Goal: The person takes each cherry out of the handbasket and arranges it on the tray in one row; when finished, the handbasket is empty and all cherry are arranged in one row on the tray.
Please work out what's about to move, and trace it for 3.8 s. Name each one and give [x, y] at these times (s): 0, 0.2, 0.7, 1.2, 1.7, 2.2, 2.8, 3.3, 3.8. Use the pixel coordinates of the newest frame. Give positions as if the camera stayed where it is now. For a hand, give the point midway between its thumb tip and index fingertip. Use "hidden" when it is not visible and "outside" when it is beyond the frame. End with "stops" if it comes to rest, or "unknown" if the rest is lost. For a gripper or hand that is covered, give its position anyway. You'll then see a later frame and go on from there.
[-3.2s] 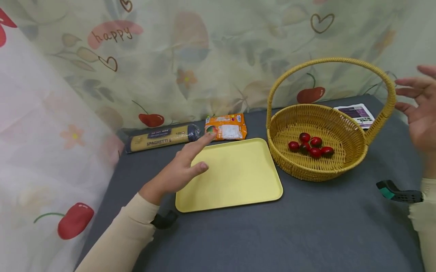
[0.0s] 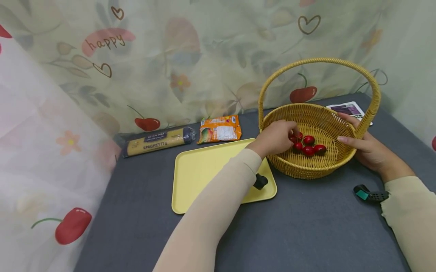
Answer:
red cherry: [293, 139] [291, 135] [283, 124] [265, 128] [256, 140] [254, 148] [259, 159] [262, 164] [263, 167]
left hand: [291, 140] [294, 139] [287, 124] [268, 128] [259, 140] [256, 148] [261, 159] [263, 164] [264, 167]

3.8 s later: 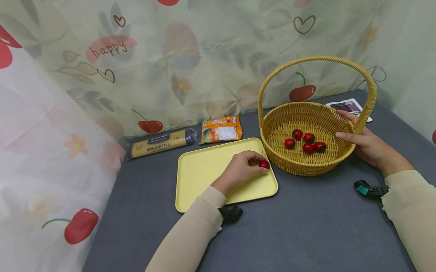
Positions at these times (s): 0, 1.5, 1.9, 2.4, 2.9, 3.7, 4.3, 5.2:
red cherry: [290, 143] [290, 143] [290, 143] [290, 143] [290, 143] [296, 134] [302, 127] [291, 122]
left hand: [265, 165] [256, 131] [270, 116] [288, 111] [301, 122] [293, 142] [301, 129] [290, 124]

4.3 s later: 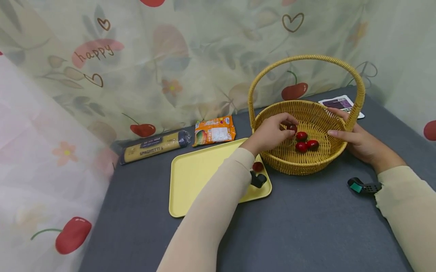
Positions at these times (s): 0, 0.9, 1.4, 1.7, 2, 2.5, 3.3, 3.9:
red cherry: [292, 128] [279, 124] [261, 128] [255, 143] [245, 148] [240, 156] [245, 166] [245, 167]
left hand: [294, 128] [282, 124] [266, 128] [257, 144] [248, 148] [243, 155] [247, 165] [247, 167]

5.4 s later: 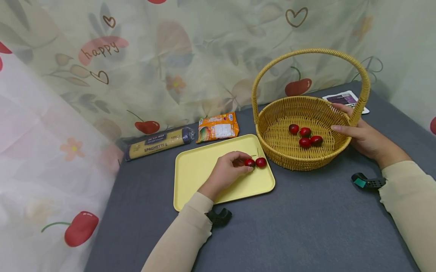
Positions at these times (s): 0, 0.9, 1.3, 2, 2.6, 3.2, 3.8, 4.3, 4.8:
red cherry: [294, 129] [294, 129] [294, 129] [294, 129] [294, 129] [299, 131] [296, 124] [294, 117] [294, 112]
left hand: [251, 163] [239, 144] [241, 134] [269, 108] [293, 102] [298, 127] [291, 131] [294, 119] [297, 113]

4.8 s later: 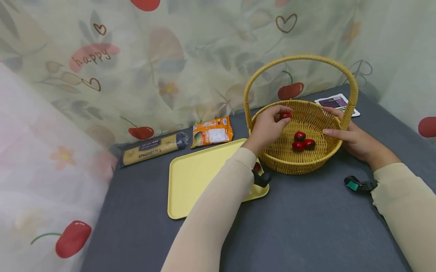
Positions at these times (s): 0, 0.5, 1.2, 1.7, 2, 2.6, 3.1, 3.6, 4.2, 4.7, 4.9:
red cherry: [286, 116] [279, 118] [257, 128] [238, 138] [232, 145] [227, 164] [229, 169] [231, 169] stops
left hand: [289, 117] [281, 118] [259, 127] [242, 138] [235, 144] [230, 163] [232, 168] stops

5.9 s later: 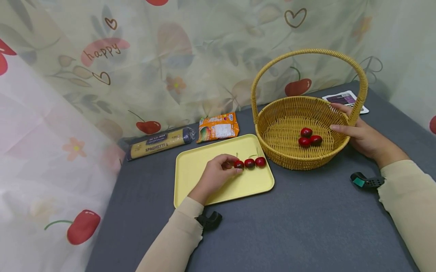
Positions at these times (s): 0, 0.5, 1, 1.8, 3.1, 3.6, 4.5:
left hand: [240, 165] [238, 158] [229, 141] [263, 112] [307, 119] [309, 136] [304, 148]

